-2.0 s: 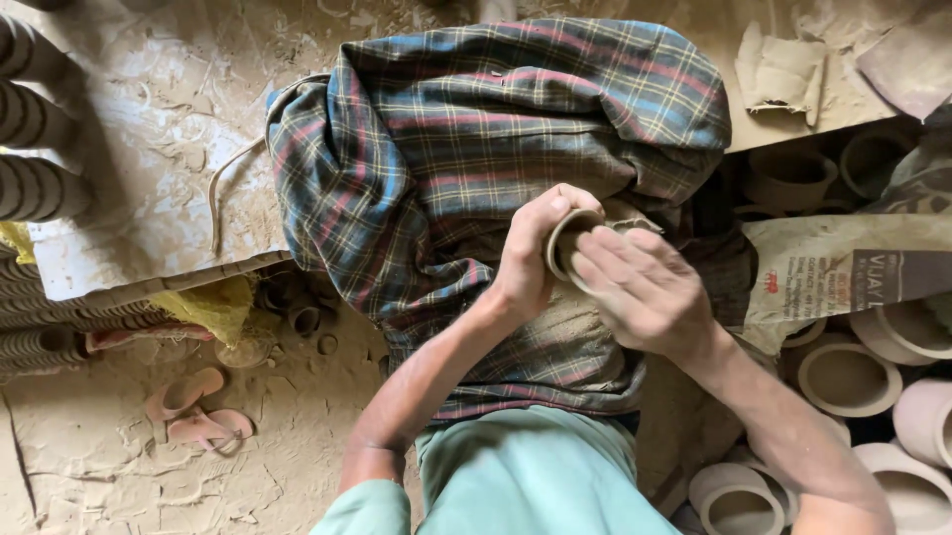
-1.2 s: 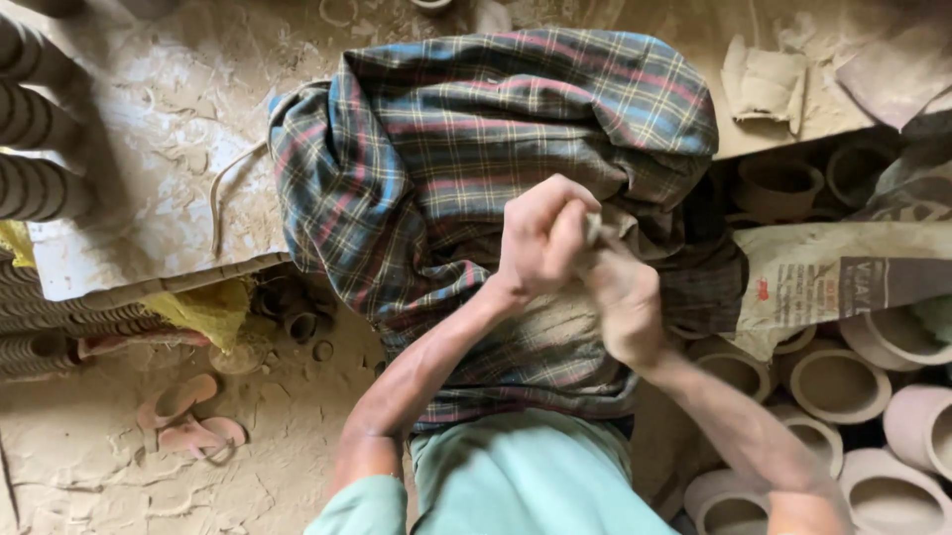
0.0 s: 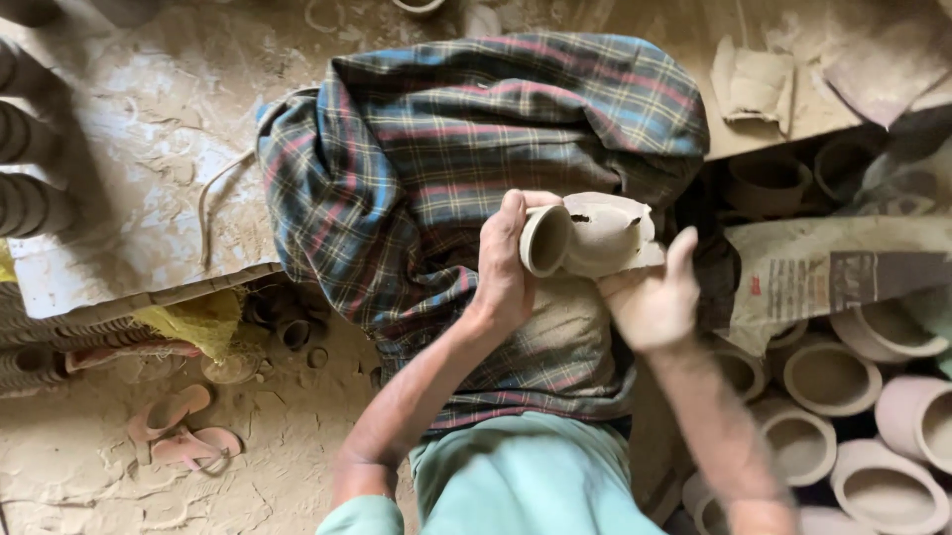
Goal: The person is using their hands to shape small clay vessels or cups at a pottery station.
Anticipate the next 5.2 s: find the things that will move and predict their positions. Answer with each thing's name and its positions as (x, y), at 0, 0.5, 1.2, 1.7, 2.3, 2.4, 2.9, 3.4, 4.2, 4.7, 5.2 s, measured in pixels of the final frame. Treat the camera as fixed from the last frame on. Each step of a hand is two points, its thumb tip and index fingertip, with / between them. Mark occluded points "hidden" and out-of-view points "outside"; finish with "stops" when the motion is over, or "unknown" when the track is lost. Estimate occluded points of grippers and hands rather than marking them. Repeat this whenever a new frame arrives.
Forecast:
small clay cup: (543, 241) (558, 271) (544, 251) (546, 254) (550, 225) (550, 249) (550, 210) (559, 203) (555, 258) (560, 237) (549, 237)
worn piece of sandpaper: (608, 236) (606, 248) (591, 242) (584, 250) (572, 263) (586, 278) (578, 238) (577, 235) (589, 275) (586, 273) (577, 259)
left hand: (518, 200)/(562, 212) (546, 242)/(570, 244) (529, 207)/(562, 221) (541, 209)/(562, 229) (534, 190)/(556, 201) (533, 203)/(549, 196) (542, 179)/(555, 194) (556, 167)/(567, 186) (553, 219)/(563, 209) (545, 197)/(566, 207) (545, 191)/(565, 205)
right hand: (685, 234)/(608, 214) (631, 253)/(599, 225) (570, 272)/(552, 249) (552, 288)/(544, 260) (549, 275)/(541, 262) (570, 264)/(543, 266) (539, 271)/(548, 268) (537, 248)/(542, 247) (578, 268)/(561, 290) (575, 273)/(551, 285) (550, 264)/(543, 248)

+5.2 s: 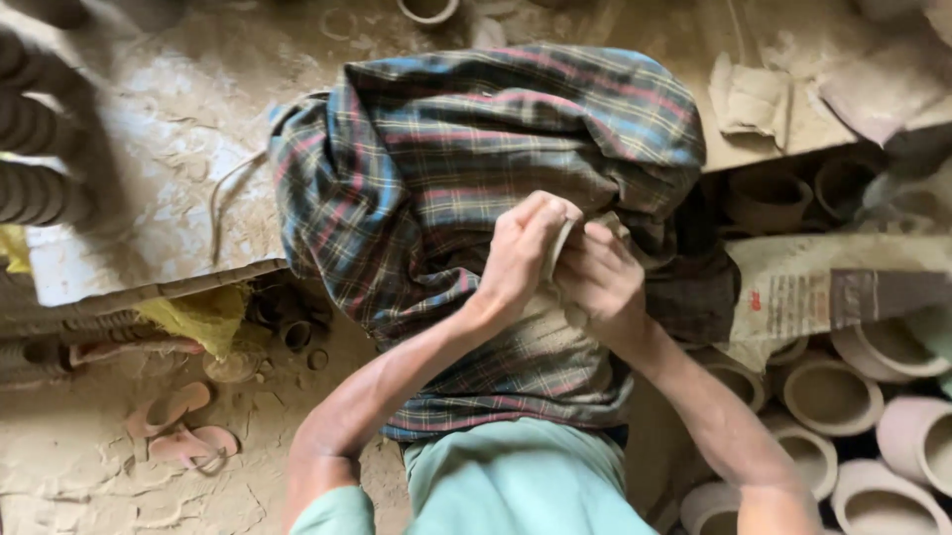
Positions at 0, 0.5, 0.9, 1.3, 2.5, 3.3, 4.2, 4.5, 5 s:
small clay cup: (559, 248) (568, 274) (562, 237) (563, 236) (551, 258) (576, 259) (573, 252) (578, 248) (566, 250)
worn piece of sandpaper: (586, 270) (605, 296) (578, 276) (598, 263) (592, 267) (606, 292) (600, 272) (594, 289) (588, 281)
left hand: (557, 205)/(575, 219) (577, 246)/(584, 228) (558, 216)/(575, 220) (574, 240)/(575, 203) (574, 254)/(581, 233) (574, 238)/(587, 232) (571, 211)/(591, 229) (574, 215)/(585, 226) (572, 206)/(578, 222)
right hand: (560, 275)/(553, 259) (600, 286)/(575, 298) (565, 294)/(567, 310) (570, 268)/(561, 264) (569, 277)/(564, 273) (594, 305)/(599, 323) (571, 282)/(563, 262) (558, 286)/(545, 286) (574, 285)/(569, 289)

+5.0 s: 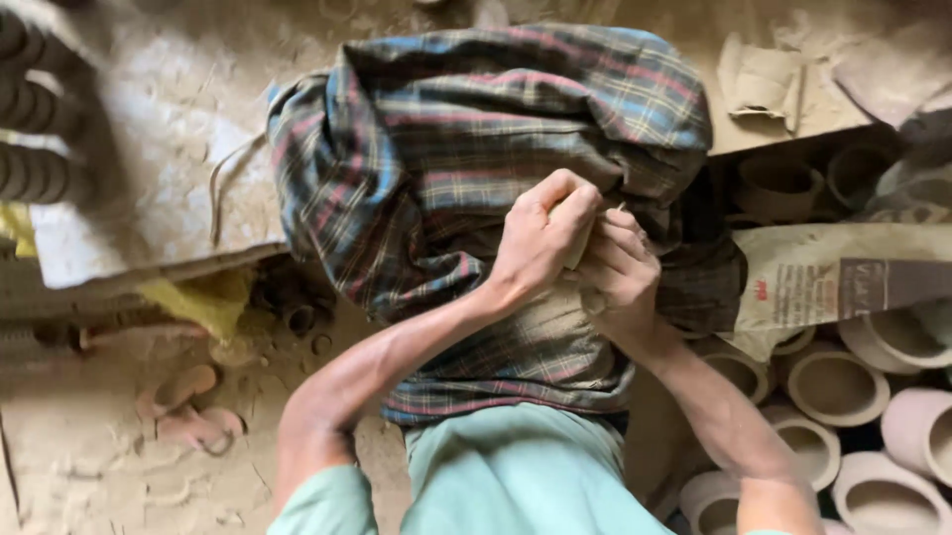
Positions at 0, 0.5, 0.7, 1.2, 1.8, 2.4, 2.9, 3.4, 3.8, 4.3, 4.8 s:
small clay cup: (580, 238) (587, 254) (582, 234) (566, 208) (563, 306) (574, 273) (589, 268) (565, 257) (564, 270) (572, 252) (573, 258)
worn piece of sandpaper: (601, 269) (609, 293) (612, 232) (677, 291) (601, 326) (594, 290) (609, 321) (592, 307) (603, 305) (596, 287) (598, 295)
left hand: (589, 192)/(593, 209) (590, 240)/(601, 226) (588, 186)/(601, 215) (566, 185)/(580, 198) (555, 261)/(587, 284) (574, 240)/(587, 253) (589, 260)/(597, 245) (565, 239)/(575, 227) (558, 253)/(567, 231) (574, 230)/(586, 238) (589, 271)/(587, 251)
right hand: (587, 273)/(582, 277) (597, 280)/(573, 287) (573, 256)/(571, 245) (710, 276)/(671, 252) (584, 319)/(570, 310) (559, 309)/(559, 299) (580, 321)/(571, 286) (563, 302)/(551, 298) (600, 302)/(584, 308) (574, 282)/(572, 267) (583, 287)/(557, 292)

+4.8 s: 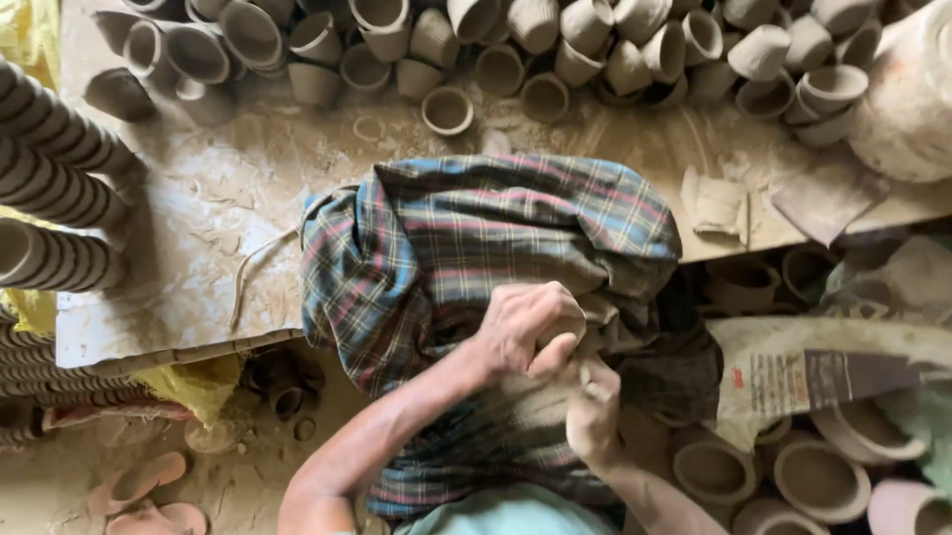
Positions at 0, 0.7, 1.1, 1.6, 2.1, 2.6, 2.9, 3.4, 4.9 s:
small clay cup: (564, 336) (567, 328) (567, 348) (563, 334) (562, 335) (577, 325) (571, 307) (567, 325) (587, 302)
worn piece of sandpaper: (586, 370) (594, 358) (587, 376) (570, 364) (573, 356) (601, 353) (587, 331) (587, 357) (588, 343)
left hand: (578, 347)/(575, 330) (584, 301)/(586, 306) (580, 336)/(577, 318) (565, 295)/(563, 304) (571, 300)/(561, 318) (588, 331)/(587, 302) (567, 275)/(575, 289) (578, 340)/(578, 310) (585, 292)/(594, 282)
right hand: (573, 363)/(549, 368) (562, 349)/(570, 356) (594, 354)/(576, 365) (541, 361)/(541, 355) (543, 363)/(547, 335) (588, 353)/(585, 372) (560, 345)/(559, 320) (568, 364)/(575, 354) (560, 333)/(557, 327)

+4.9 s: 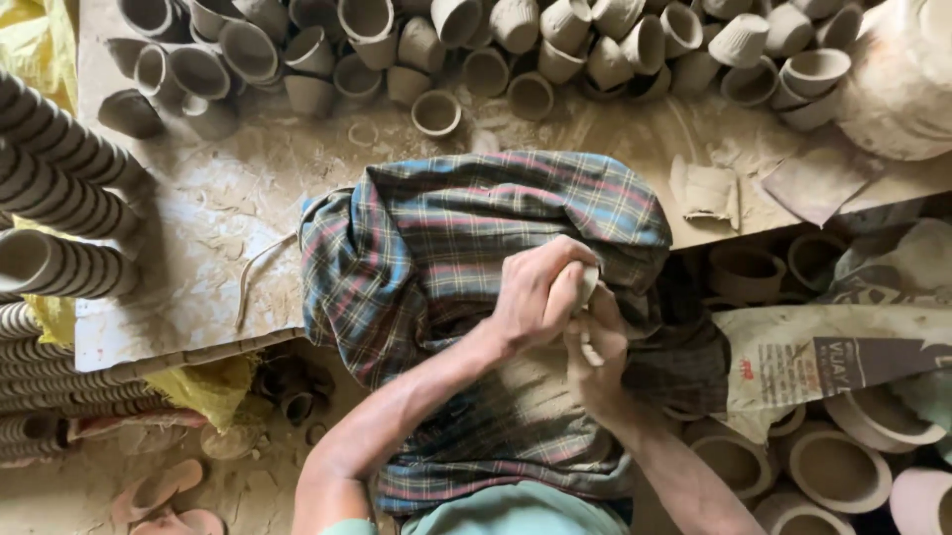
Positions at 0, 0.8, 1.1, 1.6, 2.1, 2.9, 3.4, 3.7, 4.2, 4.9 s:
small clay cup: (583, 287) (585, 290) (585, 283) (572, 276) (579, 295) (572, 308) (564, 299) (584, 293) (585, 283) (587, 278)
worn piece of sandpaper: (591, 330) (611, 319) (603, 316) (582, 308) (608, 320) (600, 347) (590, 336) (595, 335) (600, 312) (597, 312)
left hand: (580, 277)/(589, 267) (594, 287)/(599, 273) (573, 246)/(579, 251) (570, 249)/(576, 269) (591, 300)/(589, 274) (586, 318)/(583, 291) (562, 266)/(559, 266) (577, 286)/(584, 282) (584, 254)/(589, 254) (590, 239)/(585, 251)
right hand: (561, 322)/(559, 316) (585, 303)/(575, 308) (587, 318)/(578, 329) (559, 322)/(558, 331) (600, 304)/(595, 309) (587, 344)/(574, 365) (567, 333)/(556, 326) (587, 315)/(573, 305) (585, 301)/(577, 284) (592, 316)/(583, 309)

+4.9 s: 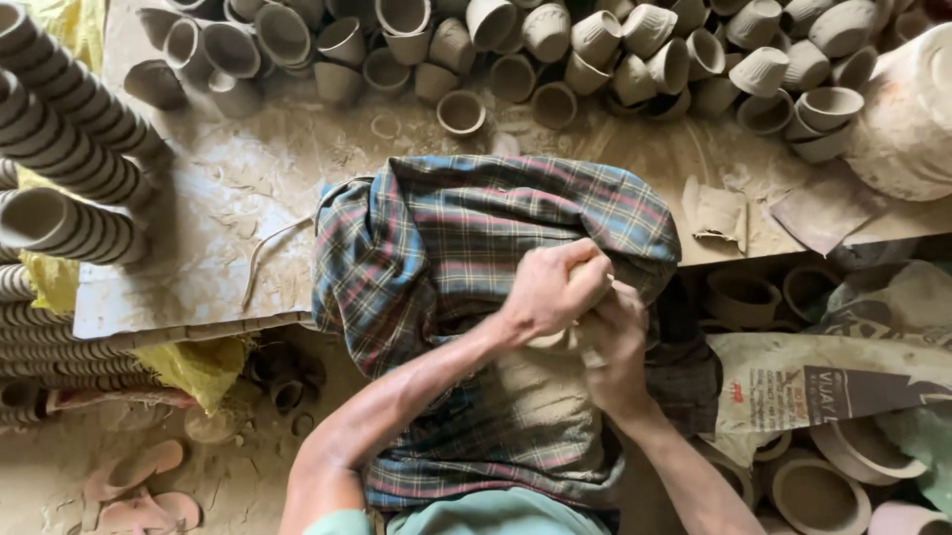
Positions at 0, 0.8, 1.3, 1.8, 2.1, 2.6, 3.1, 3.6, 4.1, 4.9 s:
small clay cup: (595, 290) (580, 303) (582, 307) (580, 299) (579, 311) (567, 308) (569, 319) (560, 306) (550, 288) (569, 292)
worn piece of sandpaper: (599, 325) (597, 327) (596, 346) (599, 324) (605, 334) (600, 314) (612, 310) (595, 306) (618, 324) (582, 318)
left hand: (600, 252)/(594, 264) (580, 270)/(595, 283) (578, 274)/(588, 273) (576, 272)/(587, 282) (585, 313)/(584, 289) (570, 262)/(572, 288) (572, 271)/(575, 297) (560, 261)/(564, 284) (540, 240)/(559, 264) (573, 263)/(575, 270)
right hand: (594, 330)/(585, 323) (558, 340)/(561, 319) (567, 350)/(562, 344) (577, 322)/(571, 327) (581, 359)/(572, 348) (578, 326)/(577, 311) (580, 326)/(568, 311) (529, 341)/(552, 309) (595, 315)/(591, 283) (526, 338)/(547, 312)

